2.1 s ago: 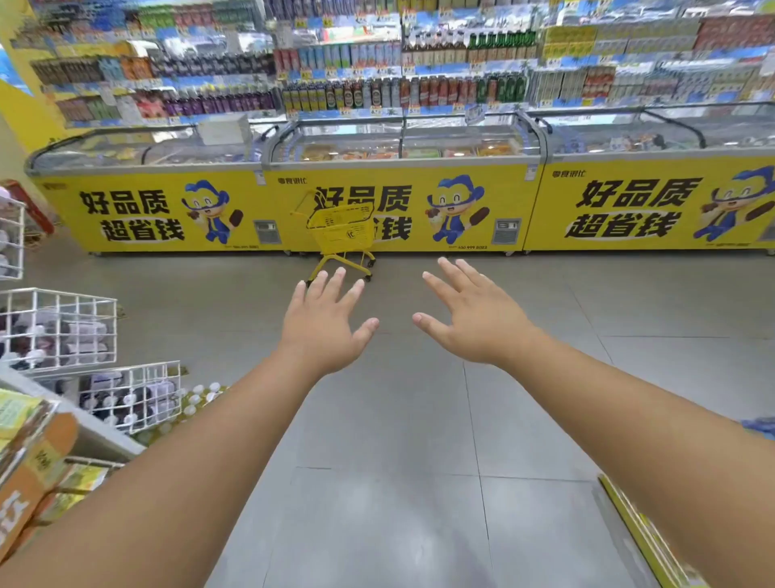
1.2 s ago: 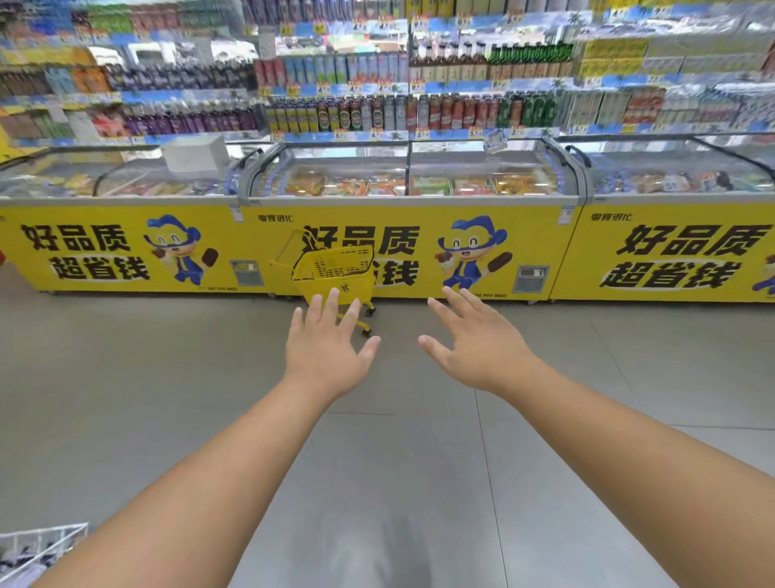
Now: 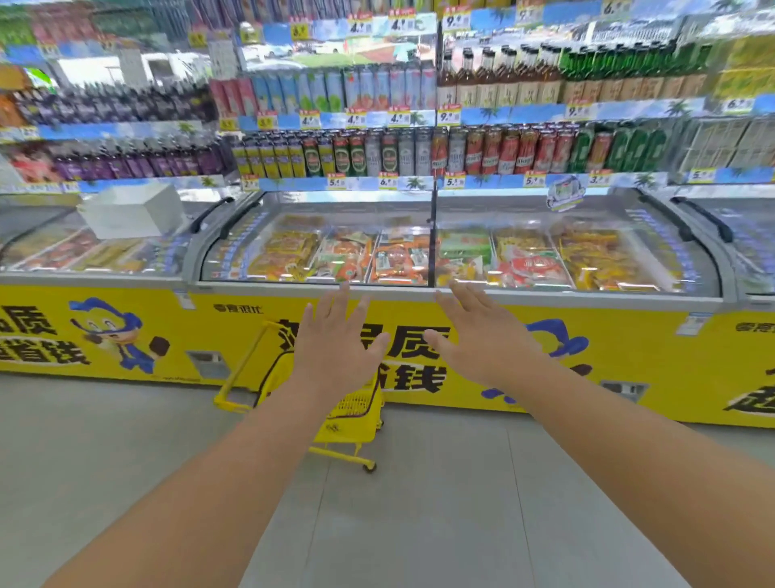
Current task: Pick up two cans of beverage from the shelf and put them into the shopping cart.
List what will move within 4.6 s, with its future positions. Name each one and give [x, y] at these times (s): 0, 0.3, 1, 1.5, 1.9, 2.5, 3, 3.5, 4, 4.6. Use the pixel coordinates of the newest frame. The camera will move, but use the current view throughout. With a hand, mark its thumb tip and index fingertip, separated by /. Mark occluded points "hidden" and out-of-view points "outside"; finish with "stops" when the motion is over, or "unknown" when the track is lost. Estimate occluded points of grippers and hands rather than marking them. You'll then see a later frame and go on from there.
left hand: [383, 325]/[361, 287] [369, 255]/[354, 230] [369, 191]/[353, 178] [335, 181]/[323, 167] [321, 174]/[309, 164] [320, 160]/[308, 152] [315, 144]/[300, 144] [316, 144]/[311, 141] [316, 150]/[306, 146] [314, 153]/[305, 145]
right hand: [425, 320]/[437, 280] [401, 250]/[411, 222] [388, 186]/[392, 171] [350, 174]/[356, 160] [337, 167]/[342, 153] [333, 157]/[337, 146] [319, 141]/[327, 138] [319, 142]/[325, 145] [323, 144]/[325, 145] [322, 148]/[322, 146]

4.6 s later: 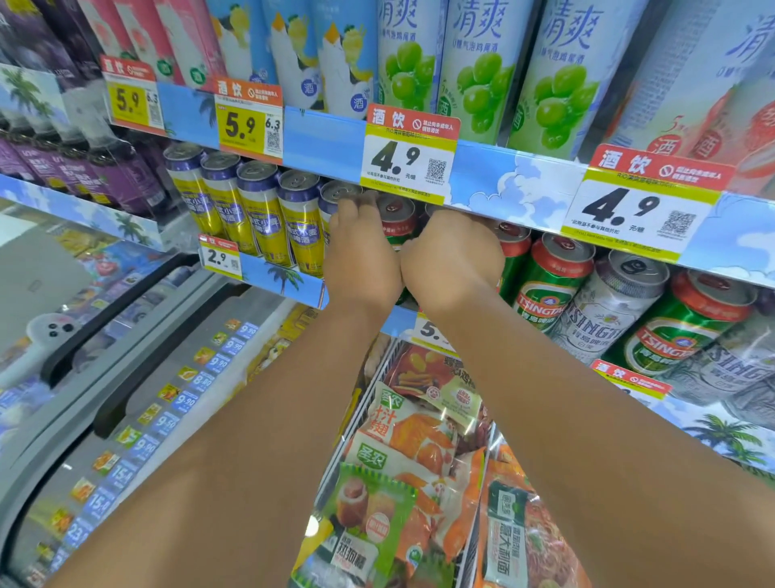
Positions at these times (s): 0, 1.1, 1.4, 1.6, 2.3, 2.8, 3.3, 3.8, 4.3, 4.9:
green Tsingtao can with red top: [396, 228] [391, 245] [374, 250] [345, 277] [155, 568] outside outside outside outside outside
yellow and purple can: [427, 218] [434, 254] [432, 255] [429, 268] [314, 529] outside outside outside outside outside
left hand: [395, 241]/[372, 206] [403, 259]/[365, 214] [386, 254]/[352, 204] [360, 283]/[329, 232] outside/[110, 506] outside outside outside outside outside
right hand: [427, 247]/[430, 249] [423, 253]/[440, 239] [416, 261]/[439, 217] [419, 283]/[440, 219] outside/[303, 483] outside outside outside outside outside

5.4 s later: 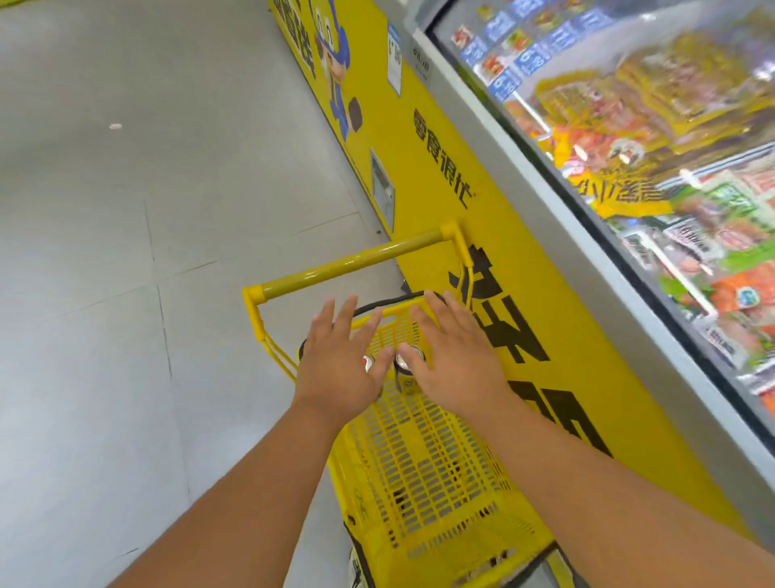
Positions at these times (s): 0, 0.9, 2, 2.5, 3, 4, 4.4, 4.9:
left hand: [388, 344]/[372, 308] outside unknown

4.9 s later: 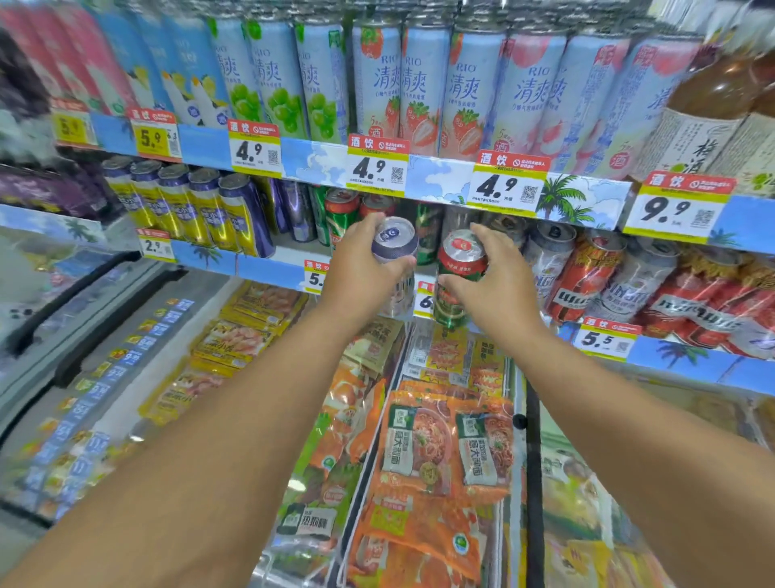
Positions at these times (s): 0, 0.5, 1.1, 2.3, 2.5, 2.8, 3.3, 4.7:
silver Tsingtao can: [395, 263] [312, 403] outside outside outside outside outside hidden
green Tsingtao can with red top: [458, 275] [383, 384] outside outside outside outside outside hidden
left hand: [412, 257]/[386, 219] [329, 402]/[275, 353] outside outside outside outside outside [630, 410]/[545, 340]
right hand: [440, 276]/[473, 227] [354, 398]/[370, 322] outside outside outside outside outside [674, 418]/[681, 343]

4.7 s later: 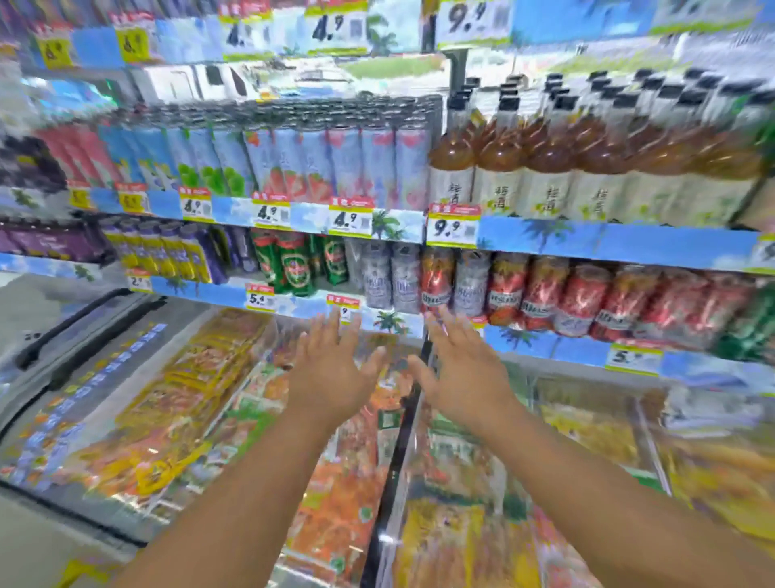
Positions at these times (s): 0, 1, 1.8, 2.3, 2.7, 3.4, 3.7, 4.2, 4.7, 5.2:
red and gold Wusu can: [437, 278] [437, 278] [445, 271] [441, 273] [438, 280] [413, 287] [362, 327] [137, 516] outside outside
silver Tsingtao can: [471, 282] [471, 282] [467, 276] [468, 280] [473, 286] [456, 293] [413, 323] [212, 481] outside outside
left hand: [385, 348]/[359, 315] [446, 271]/[425, 251] [450, 275]/[434, 272] [447, 281]/[433, 255] [449, 290]/[429, 265] [424, 287]/[414, 264] [377, 320]/[356, 291] [152, 504]/[119, 477] outside outside
right hand: [415, 353]/[433, 309] [454, 269]/[476, 254] [461, 275]/[470, 287] [455, 283]/[472, 279] [454, 291]/[476, 271] [440, 293]/[456, 267] [398, 323]/[417, 284] [188, 504]/[202, 449] outside outside

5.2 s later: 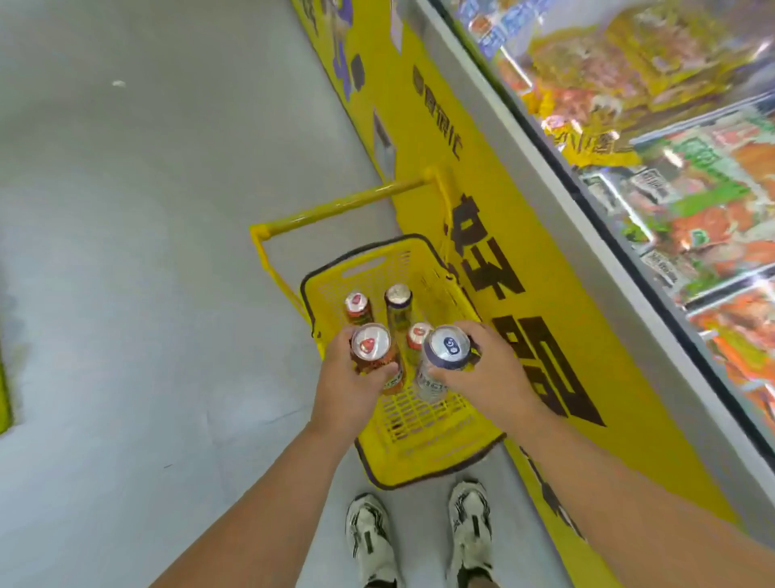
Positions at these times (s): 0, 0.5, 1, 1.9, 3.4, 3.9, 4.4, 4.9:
red and gold Wusu can: [377, 355] [388, 373] [390, 376] [434, 416] hidden hidden hidden hidden
silver Tsingtao can: [441, 360] [439, 372] [438, 377] [492, 407] hidden hidden hidden hidden
left hand: [397, 369]/[372, 335] [401, 387]/[383, 361] [404, 391]/[382, 366] [479, 300]/[446, 228] unknown
right hand: [430, 376]/[442, 343] [428, 387]/[435, 358] [429, 392]/[435, 363] [513, 301]/[537, 231] unknown

